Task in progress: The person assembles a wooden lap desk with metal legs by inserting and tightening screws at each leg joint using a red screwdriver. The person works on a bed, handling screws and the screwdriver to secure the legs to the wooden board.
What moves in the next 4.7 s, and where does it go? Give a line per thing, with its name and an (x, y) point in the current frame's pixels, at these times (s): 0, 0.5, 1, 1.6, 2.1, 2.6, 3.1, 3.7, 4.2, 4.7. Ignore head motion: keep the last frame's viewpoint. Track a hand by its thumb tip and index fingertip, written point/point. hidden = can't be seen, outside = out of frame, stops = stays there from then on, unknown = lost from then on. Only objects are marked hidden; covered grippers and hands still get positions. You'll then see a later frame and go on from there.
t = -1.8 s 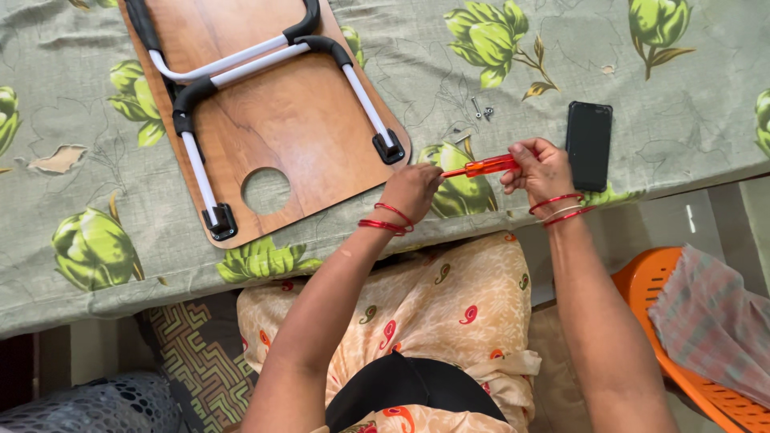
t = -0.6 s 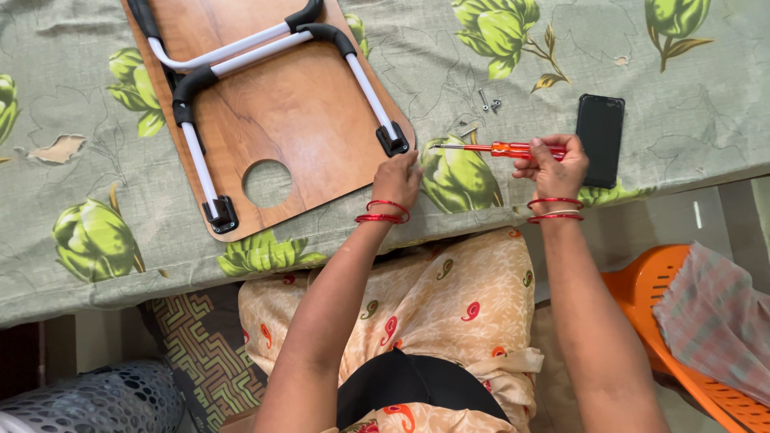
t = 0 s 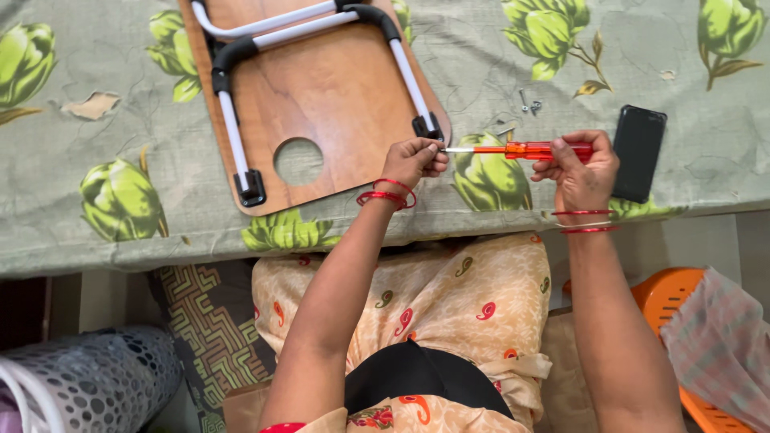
red screwdriver: (529, 150) (508, 152) (496, 145) (459, 139) (455, 137) (450, 133) (455, 134) (449, 130) stops
small metal screw: (440, 149) (425, 152) (427, 151) (417, 147) (418, 145) (421, 144) hidden hidden hidden hidden
left hand: (433, 145)/(442, 146) (416, 149)/(426, 151) (401, 153)/(408, 150) (414, 162)/(421, 151) (414, 161)/(421, 151) (412, 159)/(418, 150) (429, 138)/(436, 122) (451, 140)/(452, 116) stops
right hand: (559, 139)/(568, 138) (531, 145)/(544, 142) (506, 141)/(517, 137) (467, 138)/(475, 128) (460, 138)/(466, 130) (453, 130)/(461, 120) (454, 129)/(462, 116) (448, 128)/(459, 106) (459, 124)/(458, 113) (460, 128)/(459, 121)

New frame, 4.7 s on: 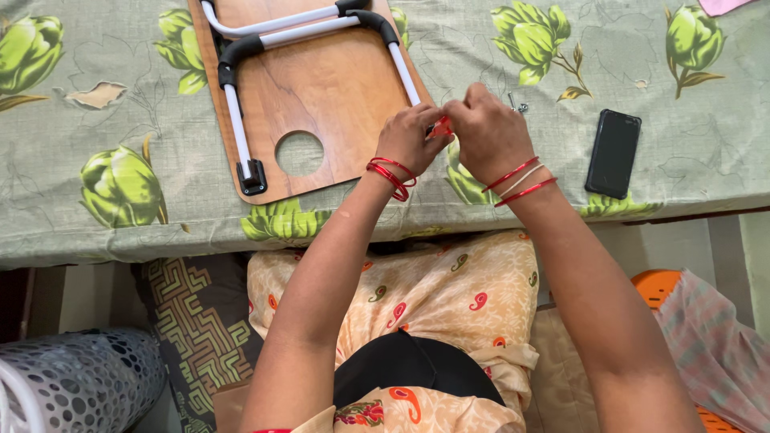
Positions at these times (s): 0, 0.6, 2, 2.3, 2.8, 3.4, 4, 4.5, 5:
left hand: (450, 137)/(446, 119) (451, 137)/(448, 113) (447, 133)/(447, 116) (445, 137)/(449, 119) (450, 141)/(445, 118) (446, 138)/(440, 120) (452, 140)/(448, 127) (449, 134)/(441, 123) (449, 136)/(435, 129)
right hand: (456, 125)/(456, 118) (451, 119)/(462, 111) (453, 125)/(463, 116) (438, 130)/(457, 116) (446, 111)/(477, 112) (437, 120)/(451, 121) (458, 134)/(442, 128) (435, 114)/(462, 112) (451, 127)/(445, 114)

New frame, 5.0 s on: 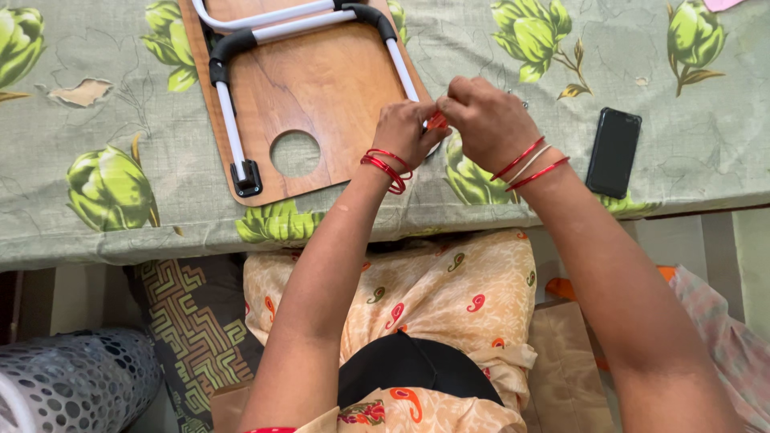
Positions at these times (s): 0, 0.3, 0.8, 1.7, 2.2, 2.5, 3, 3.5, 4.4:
left hand: (449, 131)/(435, 124) (439, 132)/(432, 123) (447, 123)/(441, 111) (449, 123)/(439, 116) (453, 132)/(449, 115) (447, 123)/(442, 120) (449, 134)/(436, 132) (451, 122)/(439, 114) (439, 111)/(434, 123)
right hand: (452, 122)/(446, 109) (440, 112)/(443, 104) (437, 115)/(444, 102) (446, 115)/(444, 91) (452, 112)/(460, 109) (447, 110)/(452, 105) (449, 122)/(451, 117) (451, 114)/(444, 101) (432, 111)/(446, 106)

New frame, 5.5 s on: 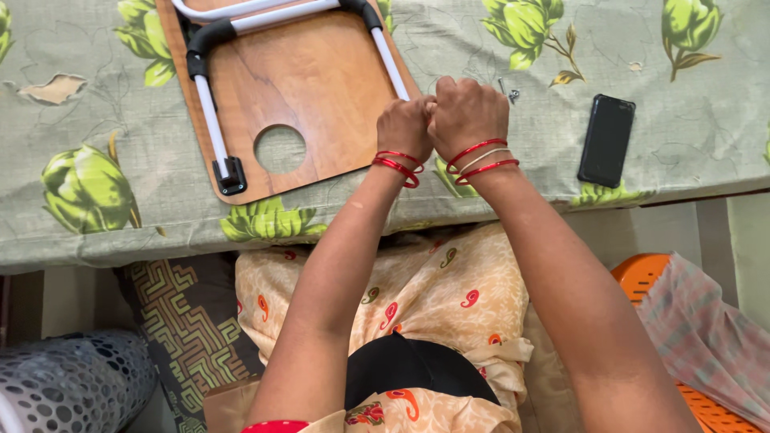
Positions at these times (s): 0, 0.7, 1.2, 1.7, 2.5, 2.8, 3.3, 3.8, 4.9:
red screwdriver: hidden (482, 130) (540, 126) (536, 123) (500, 119) (485, 123) (481, 123) (476, 125) (468, 123)
small metal screw: hidden hidden (486, 114) (486, 114) (412, 113) (402, 117) (397, 121) (392, 126) (388, 129)
left hand: (436, 106)/(437, 110) (456, 148)/(464, 121) (466, 159)/(466, 128) (459, 158)/(454, 136) (400, 111)/(412, 113) (393, 113)/(400, 111) (381, 114)/(389, 117) (385, 119)/(389, 110) (384, 117)/(386, 111)
right hand: (430, 105)/(447, 103) (493, 115)/(499, 123) (559, 116)/(563, 124) (547, 115)/(559, 120) (530, 109)/(532, 113) (513, 114)/(515, 114) (506, 116)/(511, 114) (501, 116)/(506, 116) (485, 122)/(489, 113)

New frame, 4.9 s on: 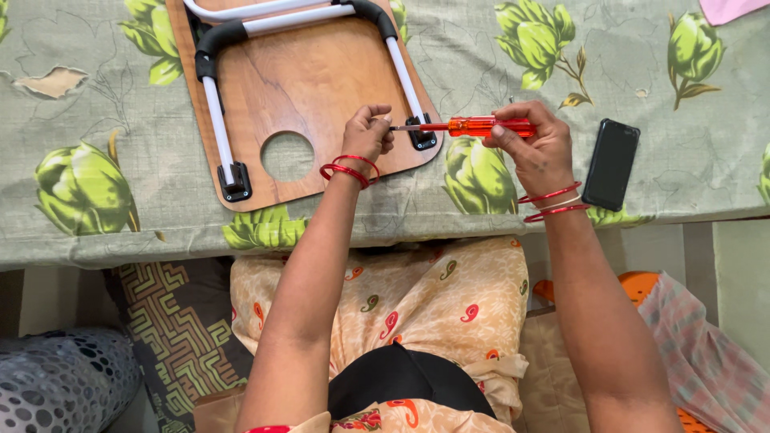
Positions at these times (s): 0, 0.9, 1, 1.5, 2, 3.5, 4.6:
red screwdriver: (476, 126) (433, 84) (434, 86) (437, 83) (433, 77) (427, 75) (423, 82)
small metal screw: (393, 127) (402, 117) (402, 117) (404, 114) hidden hidden hidden
left hand: (388, 115)/(390, 109) (403, 148)/(405, 124) (403, 147)/(404, 122) (402, 139)/(404, 116) (446, 79)/(436, 58) (437, 84)/(427, 63) (436, 89)/(427, 75)
right hand: (495, 127)/(498, 118) (440, 75)/(436, 54) (441, 76)/(436, 56) (443, 73)/(443, 52) (448, 77)/(437, 58) (429, 51)/(442, 46) (415, 53)/(443, 61)

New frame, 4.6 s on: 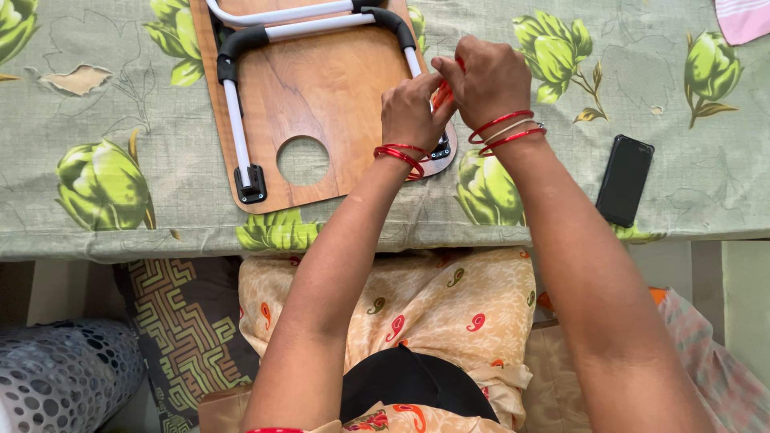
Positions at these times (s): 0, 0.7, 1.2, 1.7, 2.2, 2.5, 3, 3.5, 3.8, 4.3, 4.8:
red screwdriver: (444, 91) (447, 98) (443, 88) (451, 82) (440, 89) (440, 97) (444, 89) (428, 92) (441, 82) (445, 90) (448, 102)
left hand: (456, 99)/(448, 84) (459, 103)/(446, 99) (454, 98)/(446, 76) (453, 96)/(450, 72) (452, 95)/(446, 80) (448, 102)/(447, 81) (457, 101)/(446, 82) (440, 93)/(435, 86) (442, 94)/(443, 82) (454, 97)/(443, 93) (458, 104)/(450, 89)
right hand: (438, 62)/(465, 71) (438, 72)/(471, 73) (447, 63)/(463, 62) (461, 63)/(464, 54) (449, 84)/(437, 69) (447, 80)/(451, 63) (459, 90)/(439, 70) (432, 84)/(438, 72) (448, 73)/(449, 61) (457, 93)/(450, 61) (461, 91)/(458, 87)

